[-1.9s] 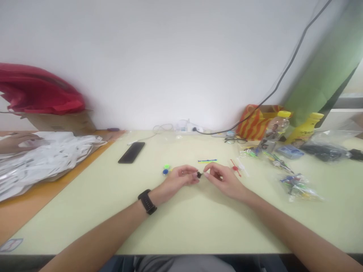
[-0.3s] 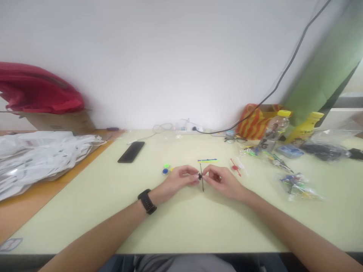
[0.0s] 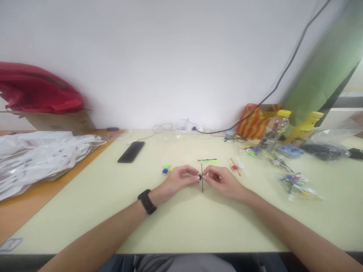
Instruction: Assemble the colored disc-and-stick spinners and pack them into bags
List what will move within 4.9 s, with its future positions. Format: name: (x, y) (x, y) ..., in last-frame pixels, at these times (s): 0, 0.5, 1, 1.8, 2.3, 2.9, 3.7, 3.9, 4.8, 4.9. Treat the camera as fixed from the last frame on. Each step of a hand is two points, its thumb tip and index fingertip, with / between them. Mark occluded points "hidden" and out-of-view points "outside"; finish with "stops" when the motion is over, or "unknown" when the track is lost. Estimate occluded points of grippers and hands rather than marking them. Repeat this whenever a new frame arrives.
black disc-and-stick spinner: (201, 177) (205, 178) (226, 167) (235, 170) stops
yellow disc: (170, 170) (170, 170) (174, 171) (188, 178) (191, 177) (197, 179) (198, 178) (197, 179) (199, 178) (198, 176)
yellow stick: (209, 162) (209, 162) (209, 162) (207, 163) (204, 171) (211, 166) (205, 177) (201, 179) stops
left hand: (200, 178)/(199, 175) (201, 181)/(200, 174) (176, 168)/(177, 162) (191, 180)/(196, 173) (194, 180)/(192, 177) (202, 187)/(199, 179) (201, 183)/(201, 180) (200, 184)/(200, 181) (199, 179)/(196, 177) (198, 178)/(196, 174)
right hand: (204, 177)/(205, 181) (208, 180)/(209, 182) (230, 170)/(232, 173) (210, 173)/(207, 165) (211, 173)/(208, 174) (211, 167)/(214, 170) (205, 180)/(201, 180) (207, 182)/(205, 184) (208, 175)/(204, 165) (209, 173)/(206, 157)

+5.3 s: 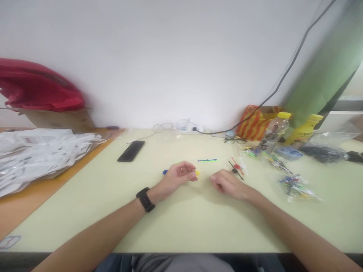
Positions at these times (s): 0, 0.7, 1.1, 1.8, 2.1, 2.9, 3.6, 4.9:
yellow stick: (198, 175) (201, 182) (201, 178) (198, 176) (200, 180) (198, 176) (201, 182) (200, 180)
right hand: (210, 176)/(216, 186) (203, 180)/(206, 184) (206, 178)/(203, 170) (207, 179)/(213, 195) (201, 179)/(204, 185) (211, 175)/(216, 200) (204, 177)/(203, 174) (204, 176)/(208, 182)

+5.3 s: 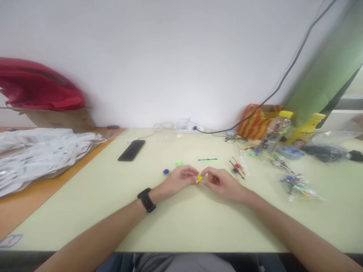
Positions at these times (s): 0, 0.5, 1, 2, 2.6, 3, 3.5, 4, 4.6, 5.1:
yellow disc: (200, 178) (200, 191) (198, 178) (220, 169) (224, 167) (228, 166) (233, 165) stops
yellow stick: (200, 179) (201, 192) (198, 179) (218, 169) (224, 167) (228, 166) (233, 165) stops
green disc: (179, 163) (179, 163) (178, 163) (191, 174) (194, 180) (195, 179) (194, 177) (195, 175) stops
green stick: (208, 160) (208, 160) (208, 160) (208, 160) (208, 160) (211, 164) (211, 167) (209, 164) (195, 176) (195, 175)
left hand: (201, 179)/(200, 176) (188, 165)/(190, 163) (180, 168)/(180, 161) (192, 177)/(195, 175) (196, 183)/(199, 180) (196, 183)/(199, 181) (199, 183)/(195, 179) (199, 181)/(196, 176) (202, 183)/(202, 178) (202, 180)/(202, 178)
right hand: (204, 183)/(202, 181) (207, 184)/(202, 182) (211, 179)/(211, 183) (221, 171)/(220, 174) (215, 171)/(210, 163) (214, 171)/(212, 168) (213, 171)/(213, 175) (211, 169)/(207, 165) (206, 177)/(201, 180) (206, 180)/(199, 184)

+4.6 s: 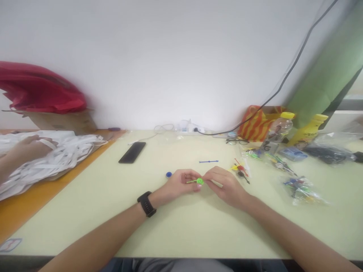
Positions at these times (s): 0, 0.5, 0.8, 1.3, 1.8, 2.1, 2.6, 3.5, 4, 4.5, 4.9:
left hand: (204, 187)/(203, 182) (203, 184)/(203, 181) (201, 179)/(201, 177) (201, 183)/(200, 180) (200, 184)/(199, 183) (200, 185)/(198, 186) (203, 183)/(200, 178) (201, 180)/(198, 176) (202, 181)/(200, 178) (200, 178)/(198, 175) (200, 177)/(197, 174)
right hand: (208, 181)/(203, 184) (207, 184)/(201, 188) (206, 180)/(206, 182) (208, 180)/(207, 183) (207, 182)/(208, 185) (207, 182)/(208, 186) (210, 174)/(206, 167) (205, 180)/(210, 186) (206, 178)/(208, 184) (210, 176)/(206, 169) (209, 182)/(219, 191)

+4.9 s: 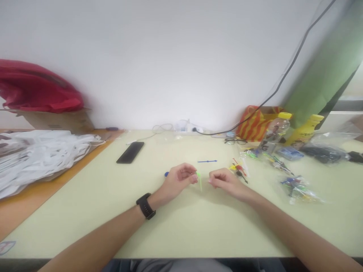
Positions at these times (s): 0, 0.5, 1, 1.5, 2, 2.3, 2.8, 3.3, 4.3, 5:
green disc: (199, 175) (196, 171) (188, 163) (184, 158) (185, 160) (187, 161) (189, 163) (191, 166) (202, 181) (207, 181)
green stick: (200, 181) (197, 173) (188, 163) (185, 160) (185, 161) (186, 162) (190, 163) (192, 169) (203, 183) (208, 184)
left hand: (199, 176)/(196, 173) (196, 171)/(196, 171) (187, 161)/(188, 166) (183, 159)/(184, 162) (183, 159)/(186, 162) (185, 160)/(187, 163) (187, 162)/(188, 168) (191, 166)/(188, 173) (201, 178)/(199, 186) (201, 183)/(199, 189)
right hand: (208, 181)/(218, 190) (204, 183)/(213, 192) (204, 183)/(213, 192) (203, 183)/(213, 192) (204, 184)/(212, 193) (204, 184)/(212, 193) (204, 185)/(212, 193) (204, 185)/(213, 193) (206, 179)/(209, 185) (208, 180)/(213, 184)

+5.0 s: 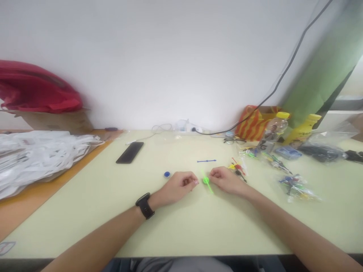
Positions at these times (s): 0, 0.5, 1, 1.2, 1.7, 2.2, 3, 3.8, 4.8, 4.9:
blue disc: (167, 174) (167, 174) (167, 174) (167, 174) (167, 174) (167, 174) hidden (182, 183) (194, 184) (194, 184)
blue stick: (206, 160) (206, 160) (206, 160) (206, 160) (206, 160) (206, 160) (206, 160) (206, 167) (197, 174) (192, 182)
left hand: (199, 182)/(198, 188) (199, 188)/(205, 186) (200, 190)/(208, 186) (200, 190)/(208, 186) (199, 191)/(206, 183) (200, 190)/(206, 187) (189, 175)/(190, 174) (191, 182)/(194, 175) stops
right hand: (207, 179)/(212, 183) (207, 178)/(208, 181) (206, 181)/(208, 184) (205, 181)/(209, 183) (207, 181)/(209, 183) (208, 181)/(210, 184) (213, 169)/(209, 169) (213, 169)/(208, 169) (206, 177)/(203, 179) (204, 183)/(200, 186)

